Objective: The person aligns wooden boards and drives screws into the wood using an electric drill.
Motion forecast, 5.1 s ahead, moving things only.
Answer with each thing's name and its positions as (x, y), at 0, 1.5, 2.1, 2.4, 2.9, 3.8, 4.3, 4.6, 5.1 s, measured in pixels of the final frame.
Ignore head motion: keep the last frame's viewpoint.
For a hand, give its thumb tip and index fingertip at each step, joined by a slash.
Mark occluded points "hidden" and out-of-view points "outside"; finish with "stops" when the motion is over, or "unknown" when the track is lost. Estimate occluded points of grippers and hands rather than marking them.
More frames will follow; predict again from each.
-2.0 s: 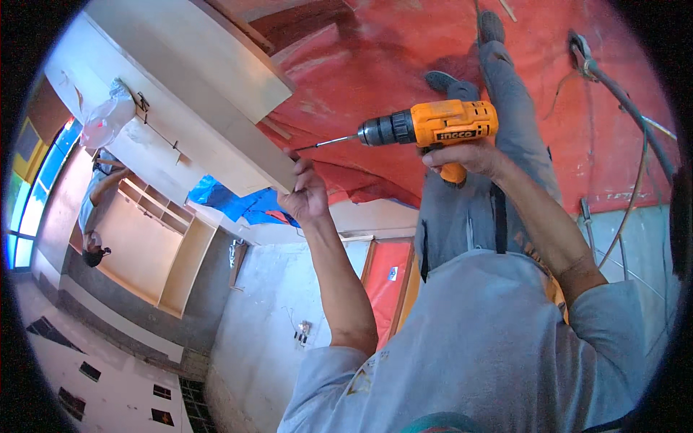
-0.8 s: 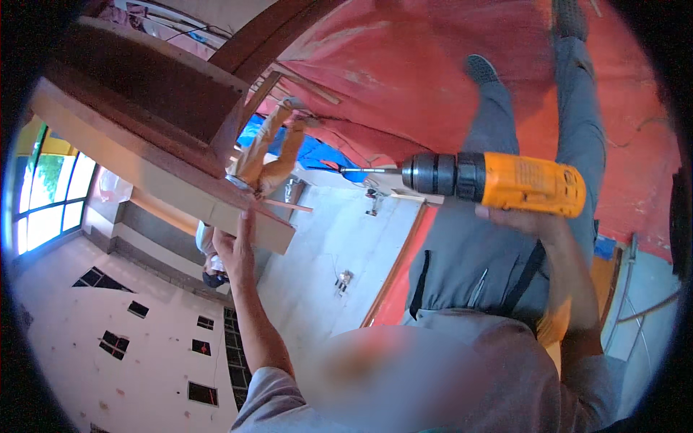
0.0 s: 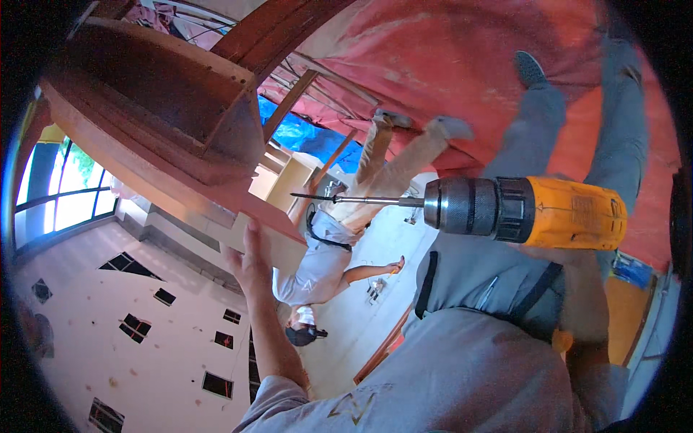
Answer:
orange cordless drill: (552, 212) (429, 252) (418, 275) (413, 289) (407, 296) (483, 247) (545, 244) (587, 169) (607, 109)
long narrow wooden board: (141, 173) (162, 156) (164, 158) (169, 158) (169, 164) (171, 177) (170, 168) stops
black screw: (312, 197) (288, 209) (283, 203) (281, 200) (282, 202) hidden hidden hidden hidden
left hand: (250, 223)/(239, 217) (269, 202)/(257, 194) (265, 205)/(252, 197) (268, 211)/(254, 201) (271, 218)/(265, 208) (265, 201)/(269, 194) (229, 200)/(233, 198) (491, 181)/(492, 168) outside
right hand: (508, 245)/(512, 185) (432, 281)/(425, 239) (415, 278)/(413, 246) (414, 278)/(409, 243) (413, 285)/(405, 247) (452, 266)/(444, 246) (506, 258)/(518, 244) (550, 162)/(554, 156) (573, 111)/(577, 105)

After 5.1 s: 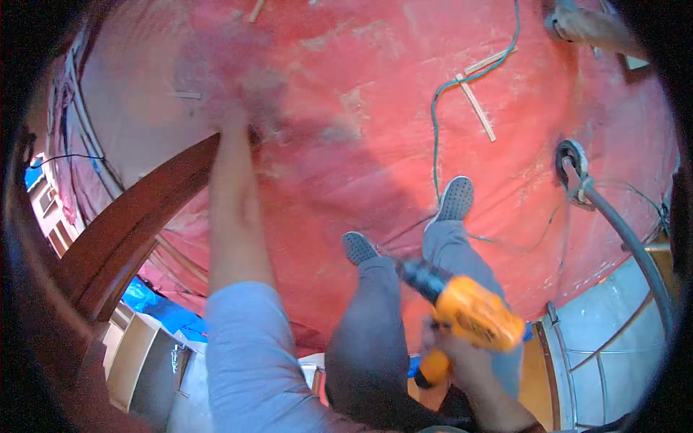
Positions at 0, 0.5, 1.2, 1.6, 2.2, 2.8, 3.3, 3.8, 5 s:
orange cordless drill: (472, 312) (501, 310) (475, 306) (472, 311) (454, 366) outside outside outside outside
black screw: hidden hidden hidden hidden (297, 326) outside outside stops
left hand: (267, 93)/(250, 89) (261, 95)/(250, 89) (354, 130)/(346, 122) (377, 171)/(380, 170) (305, 334)/(309, 322) outside outside outside outside
right hand: (433, 330)/(437, 316) (453, 334)/(458, 311) (436, 323)/(439, 310) (447, 330)/(450, 316) (418, 388)/(420, 373) outside outside outside outside

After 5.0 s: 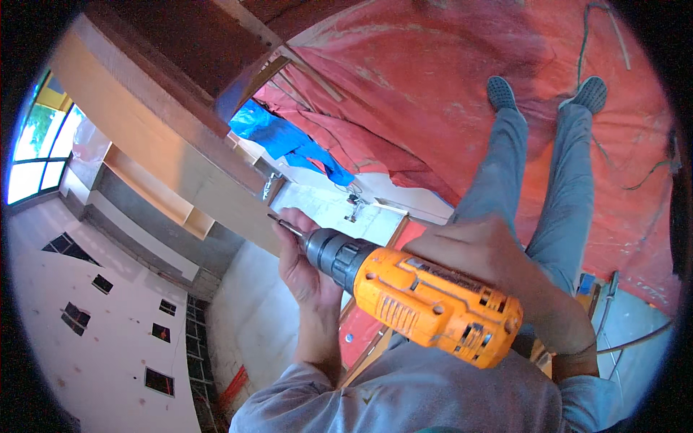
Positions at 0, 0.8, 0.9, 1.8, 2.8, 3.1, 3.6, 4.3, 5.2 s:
orange cordless drill: (424, 303) (404, 309) (412, 302) (418, 306) (420, 314) (421, 314) (421, 315) (406, 320) (426, 283)
long narrow wooden board: (141, 141) (126, 159) (132, 148) (138, 156) (142, 158) (143, 157) (145, 157) (145, 160) (174, 159)
black screw: (273, 216) (267, 226) (272, 221) (273, 225) (273, 226) (274, 226) (273, 226) (271, 226) (294, 223)
left hand: (269, 233)/(284, 217) (265, 231)/(256, 221) (267, 231)/(259, 218) (260, 223)/(281, 200) (259, 227)/(270, 209) (260, 231)/(269, 208) (260, 229)/(269, 208) (260, 229)/(269, 214) (278, 232)/(282, 218)
right hand: (425, 289)/(413, 260) (422, 296)/(409, 254) (425, 296)/(412, 252) (427, 280)/(415, 251) (424, 282)/(421, 260) (424, 283)/(421, 260) (425, 285)/(422, 260) (416, 285)/(423, 264) (414, 266)/(402, 244)

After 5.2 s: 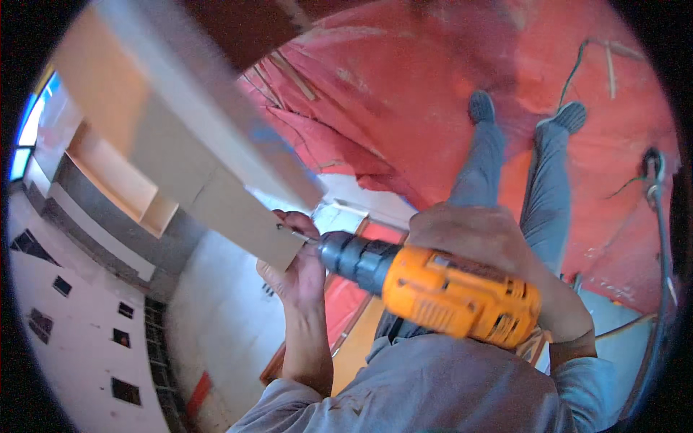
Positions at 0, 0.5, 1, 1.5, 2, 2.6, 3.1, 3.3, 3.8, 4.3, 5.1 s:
orange cordless drill: (446, 290) (513, 250) (538, 244) (532, 243) (564, 193) (663, 273) hidden hidden hidden hidden hidden
long narrow wooden board: (152, 141) (313, 101) (310, 136) (298, 136) (211, 9) outside hidden hidden hidden hidden hidden
small white and red plastic bag: hidden hidden hidden hidden (96, 115) (96, 115) (96, 115) (96, 115) (96, 115) (96, 115) (117, 100)
left hand: (263, 235)/(267, 220) (329, 213)/(337, 197) (349, 215)/(347, 200) (345, 213)/(346, 206) (346, 186)/(358, 175) (350, 172)/(362, 159) (318, 180)/(322, 178) (205, 73)/(220, 72) (206, 45)/(214, 38) (216, 34)/(223, 34) (171, 64)/(188, 53)
right hand: (431, 274)/(421, 251) (477, 244)/(484, 230) (496, 229)/(507, 218) (497, 227)/(495, 208) (530, 206)/(537, 197) (644, 271)/(652, 265) unknown

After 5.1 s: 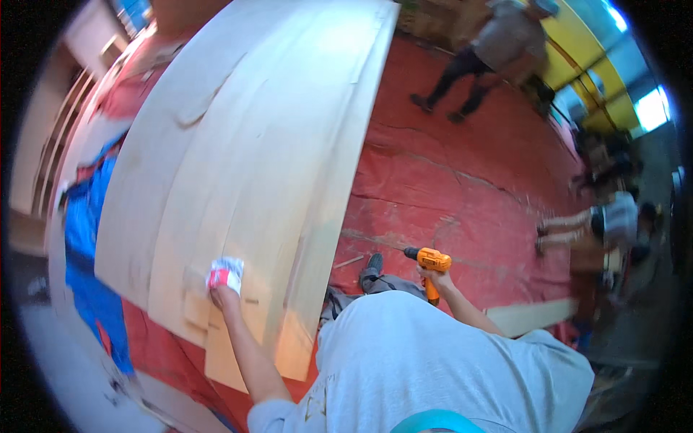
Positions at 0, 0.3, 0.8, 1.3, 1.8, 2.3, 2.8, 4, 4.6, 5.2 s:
orange cordless drill: (432, 260) (434, 267) (441, 266) (449, 258) (462, 235) (458, 230) (449, 219) (417, 166) (419, 156) (407, 159)
small white and red plastic bag: (225, 275) (234, 263) (238, 264) (233, 268) (231, 270) (235, 287) stops
bunch of black screws: hidden hidden hidden hidden hidden (209, 303) (245, 236) (308, 142) stops
black screw: hidden hidden hidden hidden hidden hidden hidden (325, 163) (357, 148) (352, 149)
left hand: (223, 270)/(226, 271) (239, 262)/(232, 268) (246, 261)/(241, 261) (218, 284)/(215, 277) (213, 285)/(210, 283) (205, 307)/(202, 302) (238, 244)/(235, 239) (330, 164)/(328, 162) (355, 146)/(357, 146) (353, 148)/(356, 150)
right hand: (417, 268)/(421, 268) (419, 273)/(423, 275) (426, 268)/(429, 272) (434, 260)/(436, 265) (447, 238)/(449, 243) (444, 233)/(445, 236) (436, 224)/(437, 224) (409, 176)/(407, 175) (411, 166)/(407, 165) (398, 164)/(396, 166)

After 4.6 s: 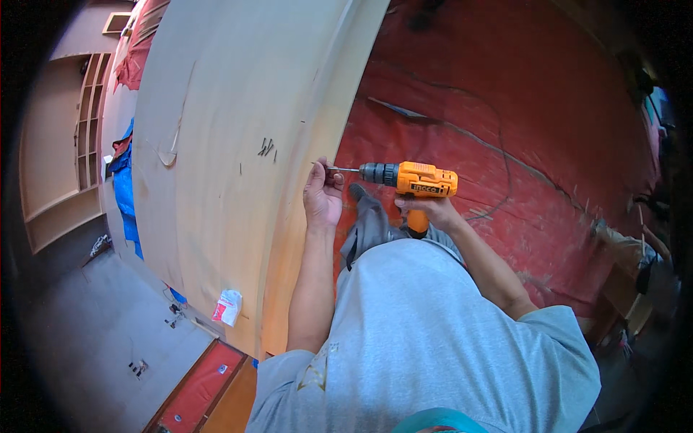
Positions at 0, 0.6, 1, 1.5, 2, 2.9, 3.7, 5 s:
orange cordless drill: (422, 180) (411, 170) (401, 146) (398, 141) (396, 143) (387, 152) (381, 162) (378, 157)
long narrow wooden board: (309, 135) (309, 135) (309, 135) (309, 135) (309, 135) (299, 110) (304, 106) (309, 111)
black screw: (321, 166) (328, 149) (323, 124) (321, 118) (322, 116) (330, 112) (328, 114) (334, 114)
left hand: (315, 164)/(322, 159) (328, 149)/(336, 146) (325, 124)/(332, 125) (324, 117)/(327, 122) (327, 115)/(331, 123) (310, 102)/(297, 110) (317, 105)/(302, 107) (320, 113)/(307, 113)
right hand: (400, 204)/(400, 193) (389, 185)/(390, 182) (380, 157)/(380, 157) (378, 152)/(379, 151) (376, 153)/(375, 153) (368, 157)/(368, 158) (365, 164)/(360, 160) (364, 162)/(361, 151)

